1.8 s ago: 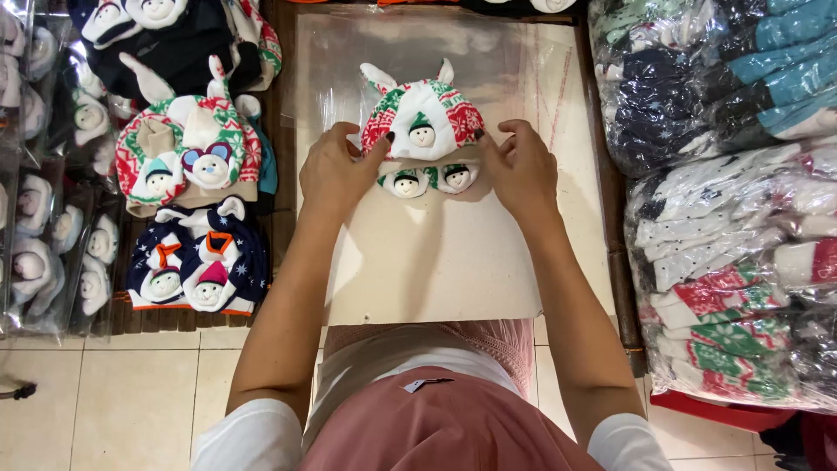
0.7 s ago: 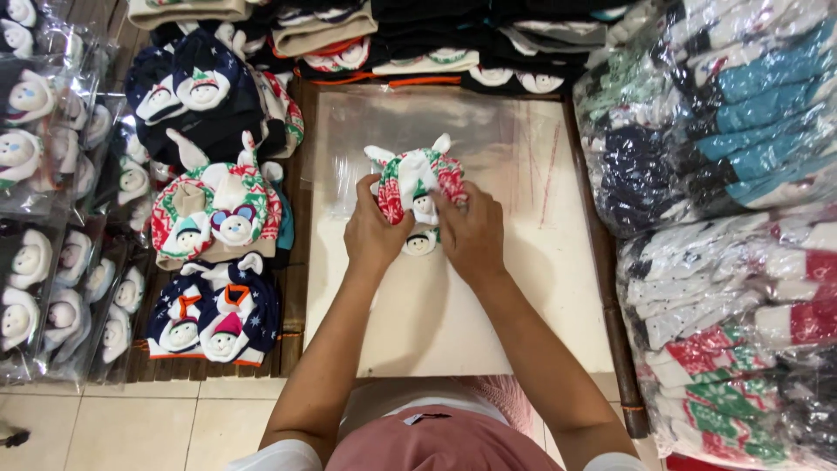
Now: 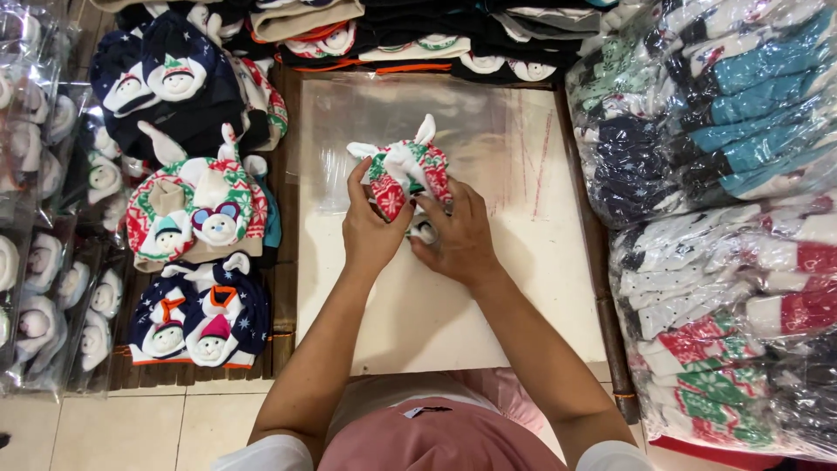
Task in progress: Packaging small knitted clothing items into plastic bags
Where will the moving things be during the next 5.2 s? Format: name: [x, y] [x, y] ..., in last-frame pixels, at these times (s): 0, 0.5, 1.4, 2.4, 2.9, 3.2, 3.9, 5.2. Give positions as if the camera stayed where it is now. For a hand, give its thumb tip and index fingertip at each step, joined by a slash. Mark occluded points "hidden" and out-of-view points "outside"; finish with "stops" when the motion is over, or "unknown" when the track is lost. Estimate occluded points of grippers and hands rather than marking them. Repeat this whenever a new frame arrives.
red, green and white knitted hat with matching booties: [408, 181] [416, 178] [599, 139] [572, 137] [565, 139] [564, 139] [561, 141] [460, 252]
clear plastic bag: hidden hidden [418, 162] [409, 158] [410, 173] [414, 160] [405, 168] [390, 163]
left hand: [407, 208]/[368, 161] [398, 205]/[384, 165] [469, 222]/[467, 191] [432, 238]/[434, 184] [405, 239]/[406, 231] [396, 218]/[403, 202] [366, 246]/[372, 230] [371, 237]/[383, 189]
right hand: [408, 235]/[419, 198] [419, 223]/[425, 199] [583, 174]/[616, 161] [556, 176]/[583, 162] [550, 176]/[572, 164] [549, 175]/[569, 165] [549, 175]/[570, 164] [473, 292]/[476, 266]

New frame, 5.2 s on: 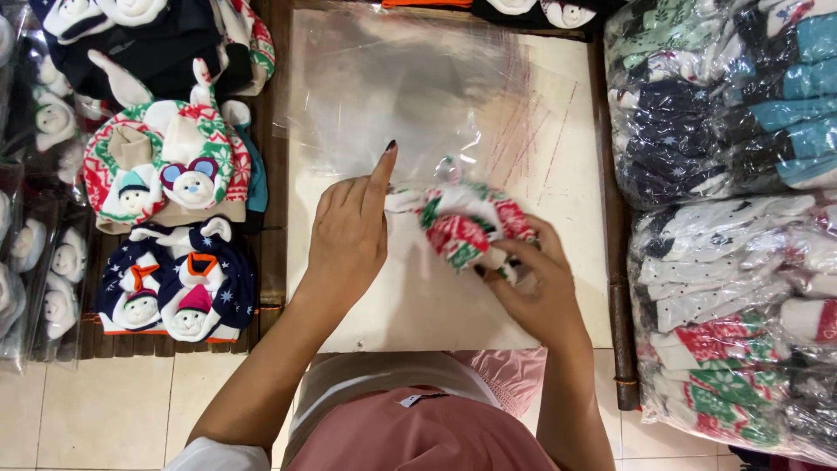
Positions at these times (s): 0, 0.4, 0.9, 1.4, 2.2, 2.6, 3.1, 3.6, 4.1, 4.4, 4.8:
red, green and white knitted hat with matching booties: [473, 228] [481, 218] [467, 227] [482, 217] [489, 196] [468, 200] [461, 187] [454, 190] [457, 190] [456, 194] [456, 180]
clear plastic bag: [399, 118] [406, 113] [423, 120] [423, 124] [452, 132] [455, 154] stops
left hand: [373, 206]/[389, 152] [389, 195]/[408, 172] [429, 212]/[449, 197] [448, 215]/[463, 203] [506, 282]/[519, 274] [412, 231]/[424, 194] [393, 229]/[402, 194] [411, 242]/[419, 205] [405, 235]/[426, 208] [397, 252]/[408, 203] [399, 232]/[404, 201]
right hand: [485, 273]/[491, 245] [491, 265]/[498, 238] [465, 267]/[474, 243] [471, 254]/[482, 232] [498, 238]/[521, 206] [459, 242]/[479, 222] [424, 258]/[435, 220] [487, 256]/[513, 241] [499, 231]/[499, 209] [488, 264]/[502, 211] [509, 238]/[506, 217]

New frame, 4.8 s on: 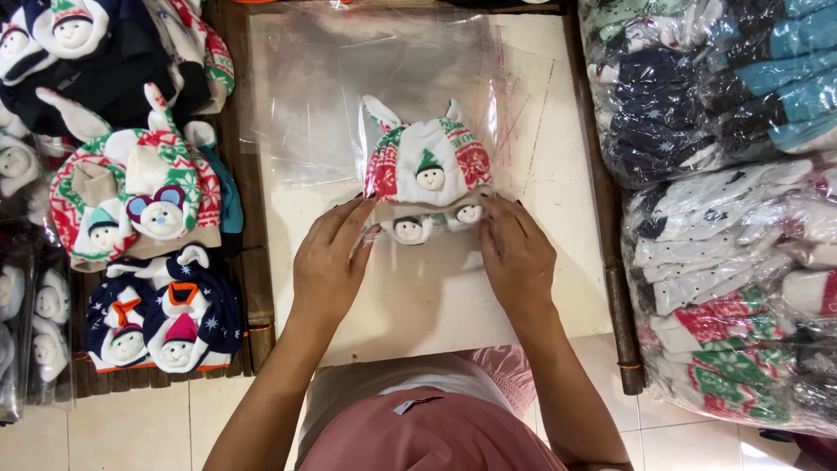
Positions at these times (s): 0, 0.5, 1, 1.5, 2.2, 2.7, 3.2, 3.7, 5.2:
red, green and white knitted hat with matching booties: [426, 170] [426, 173] [420, 79] [424, 157] [416, 172] [424, 181] [426, 168] [422, 178] [417, 161]
clear plastic bag: [426, 141] [426, 143] [418, 87] [430, 189] [423, 212] [426, 212] [427, 208] [425, 218] [420, 184]
left hand: [375, 231]/[375, 199] [365, 232]/[364, 204] [312, 89]/[319, 27] [366, 296]/[386, 263] [404, 199]/[420, 159] [431, 257]/[418, 175] [422, 168]/[412, 122] [421, 171]/[399, 125] [347, 233]/[349, 227]
right hand: [489, 222]/[482, 202] [487, 240]/[487, 190] [541, 72]/[521, 62] [522, 259]/[503, 231] [449, 187]/[447, 134] [439, 226]/[455, 162] [431, 171]/[438, 116] [427, 172]/[434, 123] [511, 216]/[509, 213]

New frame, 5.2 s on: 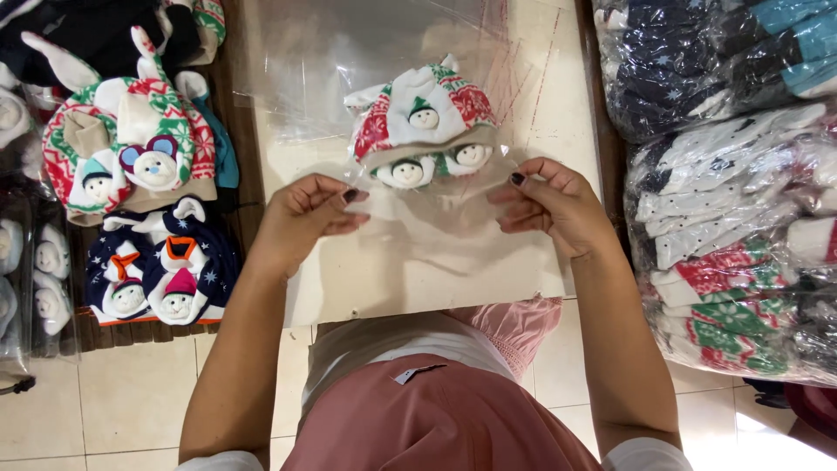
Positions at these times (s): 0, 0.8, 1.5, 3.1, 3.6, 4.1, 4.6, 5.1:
red, green and white knitted hat with matching booties: [422, 123] [423, 151] [419, 143] hidden hidden outside hidden hidden
clear plastic bag: [425, 147] [424, 158] [419, 139] hidden hidden outside hidden hidden
clear plastic bag: hidden hidden hidden hidden hidden [412, 76] [417, 158] [434, 199]
left hand: [352, 196]/[354, 191] [353, 226]/[350, 197] [365, 207]/[329, 158] unknown
right hand: [516, 180]/[514, 178] [512, 204]/[510, 201] [492, 171]/[502, 149] [463, 176]/[460, 159] [467, 179]/[461, 170] [459, 157]/[446, 134] [438, 228]/[437, 220] [425, 135]/[434, 82]

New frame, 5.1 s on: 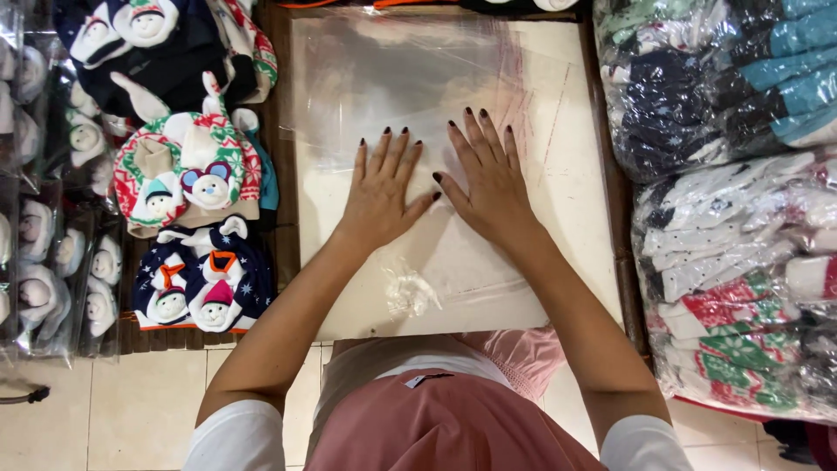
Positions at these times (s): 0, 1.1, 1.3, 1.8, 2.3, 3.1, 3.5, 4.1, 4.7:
clear plastic bag: [445, 229] [460, 179] stops
navy hat with white ears and orange trim: [201, 271] [201, 271] [201, 271] [221, 258] [197, 280] [445, 98] [439, 117] stops
navy bootie with pink-hatted snowman: [217, 296] [217, 296] [217, 296] [218, 286] [174, 316] [475, 86] [466, 112] [508, 132] [469, 152]
navy bootie with green-hatted snowman: [169, 297] hidden hidden hidden [125, 315] [432, 112] [425, 135] [409, 140] [417, 139]
left hand: [435, 196]/[420, 145] [220, 243]/[181, 185] [264, 329]/[229, 251] [216, 295]/[212, 263] [180, 328]/[112, 311] [422, 165]/[417, 119] [421, 177]/[426, 118] [421, 142]/[411, 118] [431, 145]/[421, 123]
right hand: [439, 172]/[448, 128] [500, 131]/[510, 96] [509, 124]/[516, 94] [484, 134]/[491, 106] [434, 201]/[428, 156] [466, 151]/[468, 106] [457, 156]/[460, 114] [502, 146]/[503, 140] [452, 156]/[452, 153]

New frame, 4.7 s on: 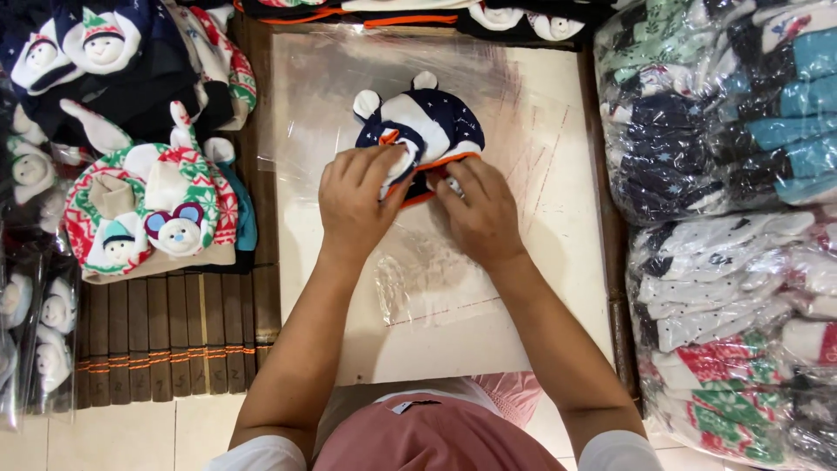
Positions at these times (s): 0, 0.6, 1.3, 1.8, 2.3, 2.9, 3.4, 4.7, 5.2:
navy bootie with pink-hatted snowman: [454, 181] [454, 182] [461, 183] [457, 179] [460, 173] [464, 167] [464, 167] hidden [450, 175]
navy bootie with green-hatted snowman: [398, 157] [405, 160] [407, 158] [406, 159] [409, 162] [422, 173] [418, 192] [407, 206] [407, 210]
left hand: [414, 171]/[403, 150] [412, 188]/[416, 153] [397, 191]/[416, 151] [399, 188]/[412, 146] [408, 188]/[386, 129] [401, 164]/[397, 173] [416, 173]/[411, 170] [402, 182]/[401, 179] [402, 190]/[403, 185]
right hand: [436, 185]/[435, 181] [473, 176]/[489, 168] [486, 166]/[495, 165] [439, 165]/[459, 175] [418, 187]/[414, 162] [412, 198]/[423, 195] [422, 208]/[408, 190] [404, 218]/[406, 187] [402, 224]/[405, 195]

